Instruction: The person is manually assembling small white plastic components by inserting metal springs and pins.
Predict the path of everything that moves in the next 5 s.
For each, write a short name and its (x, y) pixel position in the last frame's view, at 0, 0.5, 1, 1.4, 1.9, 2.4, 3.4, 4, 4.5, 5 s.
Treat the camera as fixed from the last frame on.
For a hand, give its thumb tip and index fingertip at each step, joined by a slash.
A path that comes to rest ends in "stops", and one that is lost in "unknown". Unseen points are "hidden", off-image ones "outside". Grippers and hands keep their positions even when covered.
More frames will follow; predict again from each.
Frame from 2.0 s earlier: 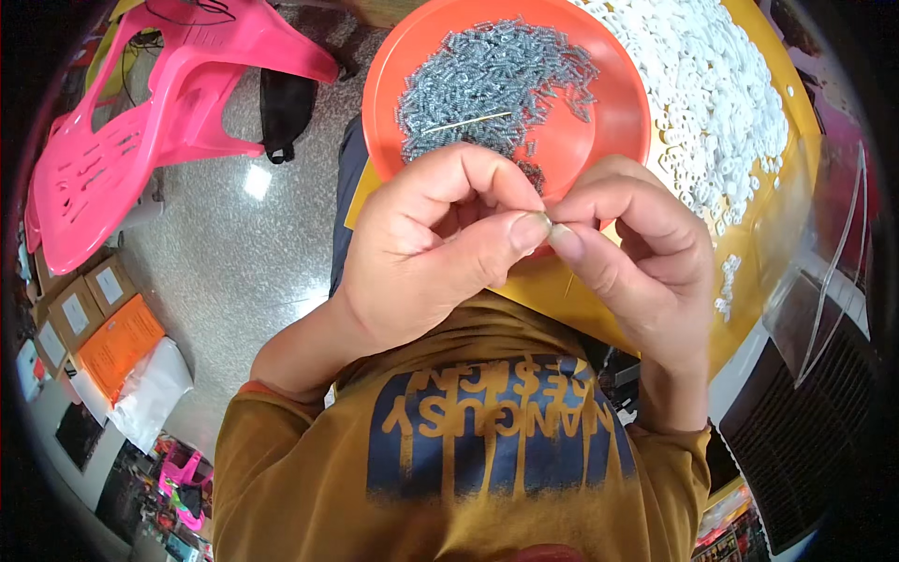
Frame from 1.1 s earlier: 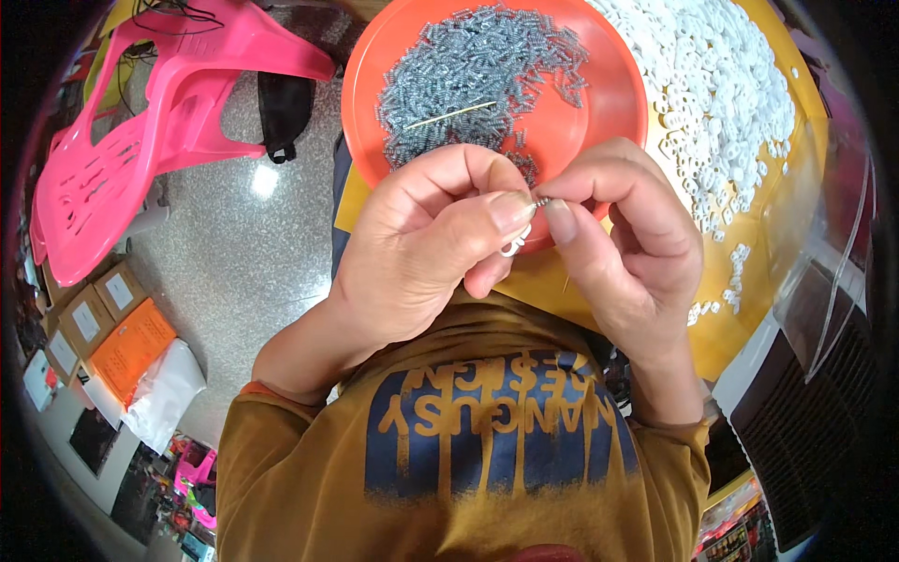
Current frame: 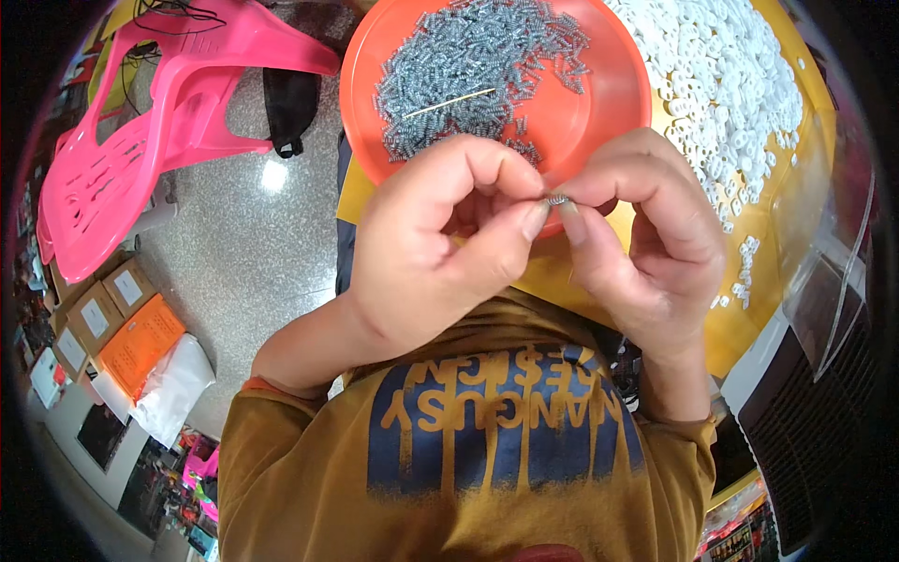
tangled small metal springs: (556, 200) (553, 181) (554, 204) (554, 223) (554, 248) (551, 188) (543, 229) hidden hidden hidden
left hand: (533, 208)/(530, 196) (527, 192)/(543, 171) (514, 186)/(519, 184) (530, 227)/(518, 213) (540, 249)/(524, 219) (540, 180)/(537, 173) (523, 233)/(521, 222) (494, 169)/(510, 149) (482, 187)/(502, 162) (486, 191)/(496, 153)
right hand: (574, 212)/(578, 195) (579, 185)/(587, 178) (566, 190)/(566, 182) (563, 227)/(562, 216) (571, 227)/(538, 233) (560, 219)/(559, 192) (543, 254)/(556, 234) (609, 119)/(609, 93) (613, 149)/(591, 117) (585, 125)/(571, 102)

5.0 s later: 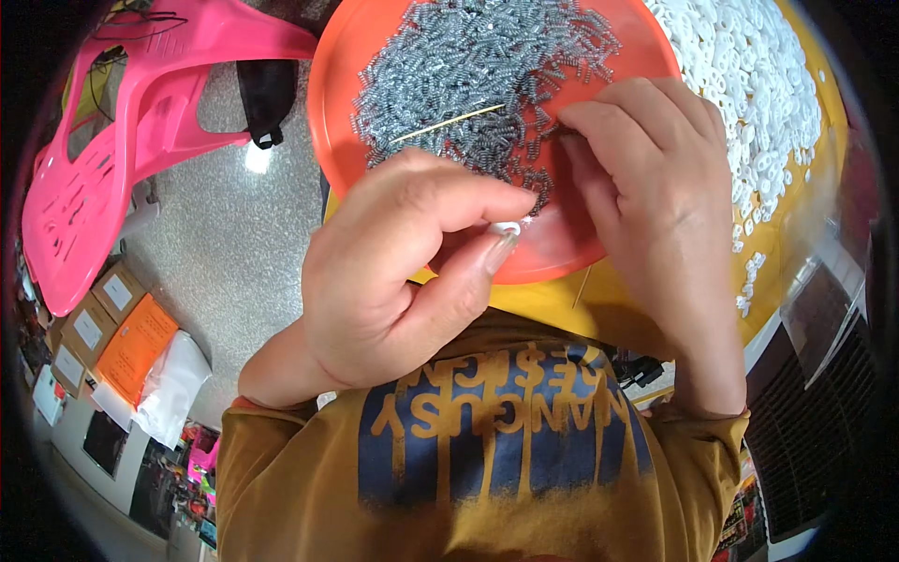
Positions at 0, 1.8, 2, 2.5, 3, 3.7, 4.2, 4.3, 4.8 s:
white plastic two-hole insert: (506, 229) (563, 360) (573, 383) (583, 397) (534, 384) (573, 355) (543, 341) stops
small metal spring: (549, 132) (580, 357) (586, 375) (590, 396) (545, 395) (582, 356) hidden hidden hidden
left hand: (495, 244)/(508, 201) (533, 364)/(561, 339) (549, 381)/(577, 360) (550, 400)/(574, 384) (518, 387)/(535, 381) (563, 359)/(575, 337) (537, 345)/(542, 326) stops
right hand: (606, 147)/(594, 121) (587, 368)/(637, 357) (591, 377)/(639, 376) (607, 387)/(638, 411) (566, 392)/(581, 399) (639, 359)/(655, 350) (700, 199)/(745, 172) (708, 183)/(749, 153) (785, 483)/(803, 473)

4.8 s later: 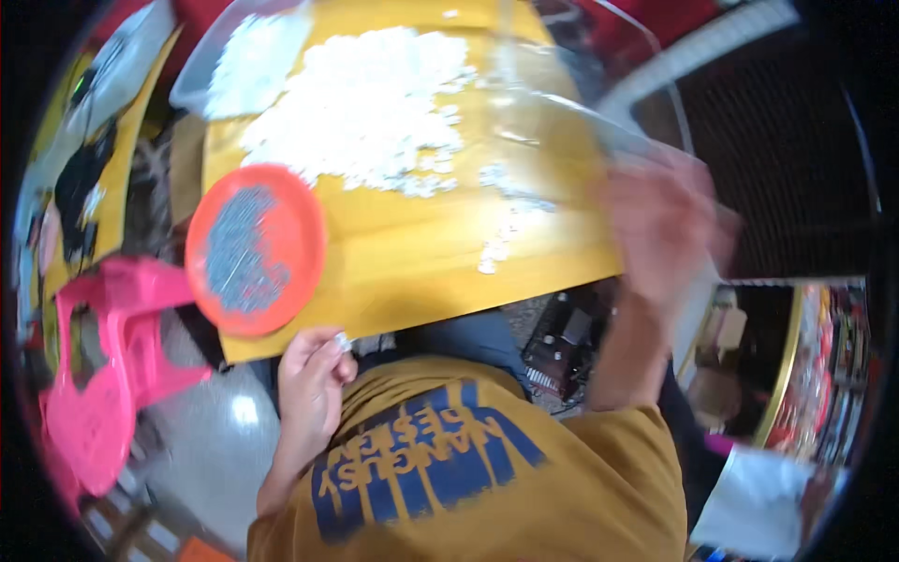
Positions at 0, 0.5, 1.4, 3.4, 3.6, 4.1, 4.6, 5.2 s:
white plastic two-hole insert: (343, 341) (381, 323) (421, 270) (350, 378) (342, 373) (359, 364) (360, 365) (370, 368)
small metal spring: hidden (392, 324) hidden (359, 379) (351, 373) (370, 363) (366, 365) hidden
left hand: (335, 343)/(334, 332) (372, 325)/(374, 313) (412, 271)/(424, 264) (332, 379)/(338, 358) (327, 375)/(332, 353) (347, 369)/(346, 347) (351, 373)/(346, 352) (358, 373)/(363, 349)
right hand: (671, 206)/(663, 169) (443, 165)/(431, 150) (351, 146)/(344, 136) (396, 373)/(373, 343) (393, 381)/(373, 355) (398, 378)/(386, 349) (387, 362)/(376, 351) (394, 371)/(384, 352)

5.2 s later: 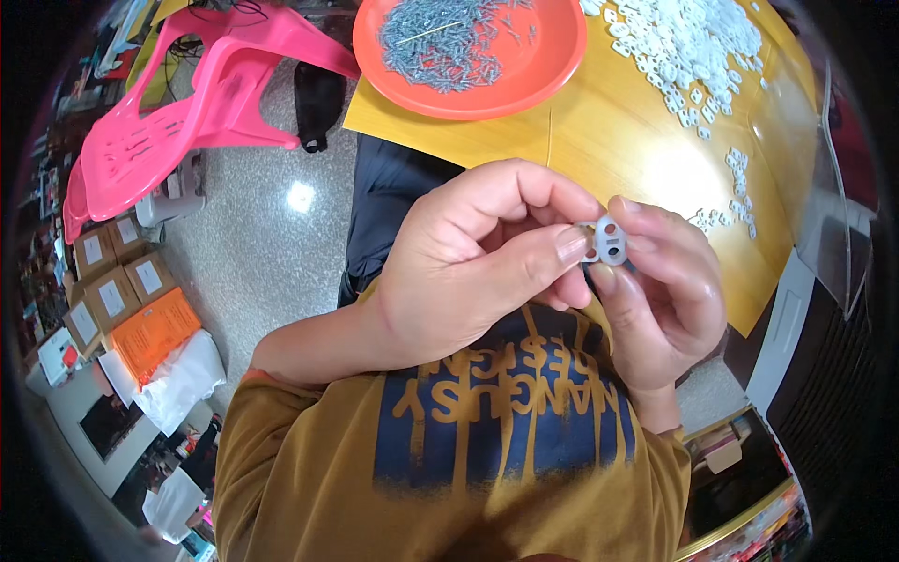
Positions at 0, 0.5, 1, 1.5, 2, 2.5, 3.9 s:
white plastic two-hole insert: (589, 244) (590, 250) (580, 246) (569, 238) (570, 227) (579, 230) (578, 228)
white oval plastic housing: (610, 240) (607, 235) (599, 237) (593, 239) (592, 230) (595, 229) (618, 223)
left hand: (574, 239)/(593, 215) (567, 249)/(587, 210) (567, 252)/(571, 208) (566, 248)/(577, 213) (561, 243)/(562, 221) (571, 236)/(572, 230) (555, 251)/(561, 209)
right hand: (595, 266)/(628, 241) (602, 271)/(623, 230) (596, 269)/(617, 237) (605, 262)/(616, 223) (605, 248)/(595, 204) (598, 241)/(593, 219) (644, 217)/(610, 186)

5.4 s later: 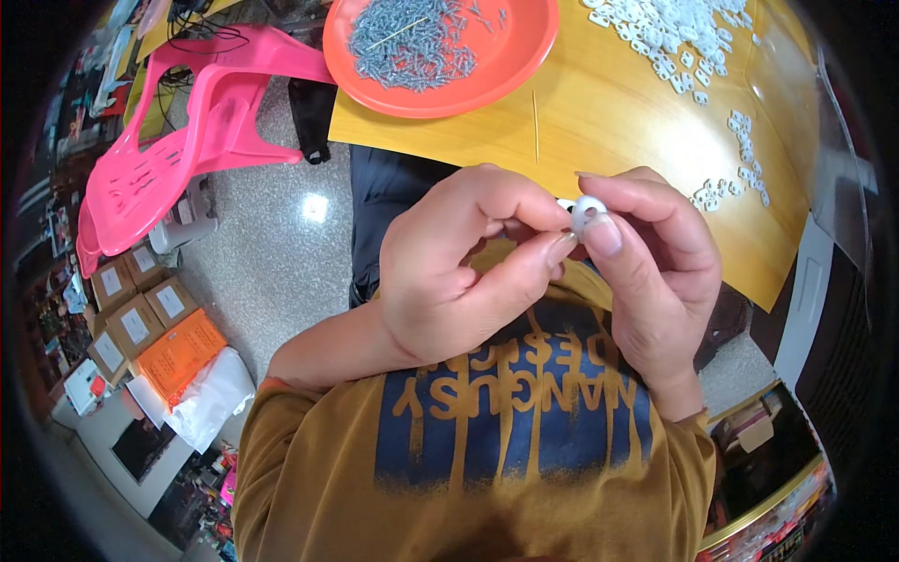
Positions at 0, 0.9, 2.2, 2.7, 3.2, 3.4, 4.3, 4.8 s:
white plastic two-hole insert: (566, 208) (565, 218) (591, 252) (596, 256) (594, 256) (587, 253) (561, 128) hidden
white oval plastic housing: (587, 216) (588, 215) (599, 231) (600, 236) (599, 245) (592, 248) (566, 127) hidden
left hand: (550, 247)/(556, 221) (553, 242)/(574, 179) (559, 261)/(574, 210) (569, 268)/(577, 220) (570, 272)/(577, 236) (574, 269)/(577, 241) (543, 113)/(555, 103) unknown
right hand: (604, 232)/(595, 184) (588, 246)/(595, 181) (574, 272)/(593, 181) (581, 278)/(591, 187) (588, 268)/(589, 199) (595, 270)/(593, 206) (677, 227)/(693, 191) (745, 238)/(757, 220)

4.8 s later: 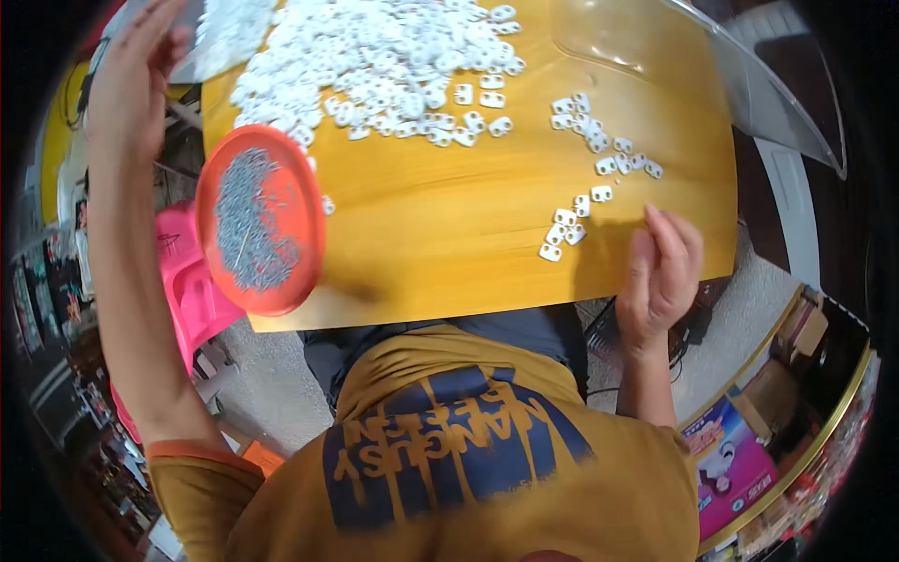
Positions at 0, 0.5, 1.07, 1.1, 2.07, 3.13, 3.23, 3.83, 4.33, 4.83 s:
white plastic two-hole insert: hidden hidden hidden hidden (434, 304) (417, 325) (425, 321) (406, 315) (261, 346) (302, 399)
small metal spring: hidden hidden hidden hidden hidden hidden hidden hidden (273, 326) (311, 405)
left hand: (185, 3)/outside (585, 188)/(603, 171) (606, 189)/(606, 175) (597, 192)/(596, 178) (426, 314)/(434, 296) (410, 330)/(422, 316) (415, 330)/(424, 314) (397, 319)/(396, 310) (254, 353)/(251, 323) (298, 409)/(292, 378)
right hand: (645, 238)/(650, 212) (616, 227)/(623, 207) (632, 227)/(631, 211) (632, 226)/(630, 210) (366, 106)/(349, 90) (313, 205)/(308, 199) (314, 212)/(314, 201) (272, 212)/(279, 203) (279, 333)/(268, 294) (324, 413)/(309, 389)

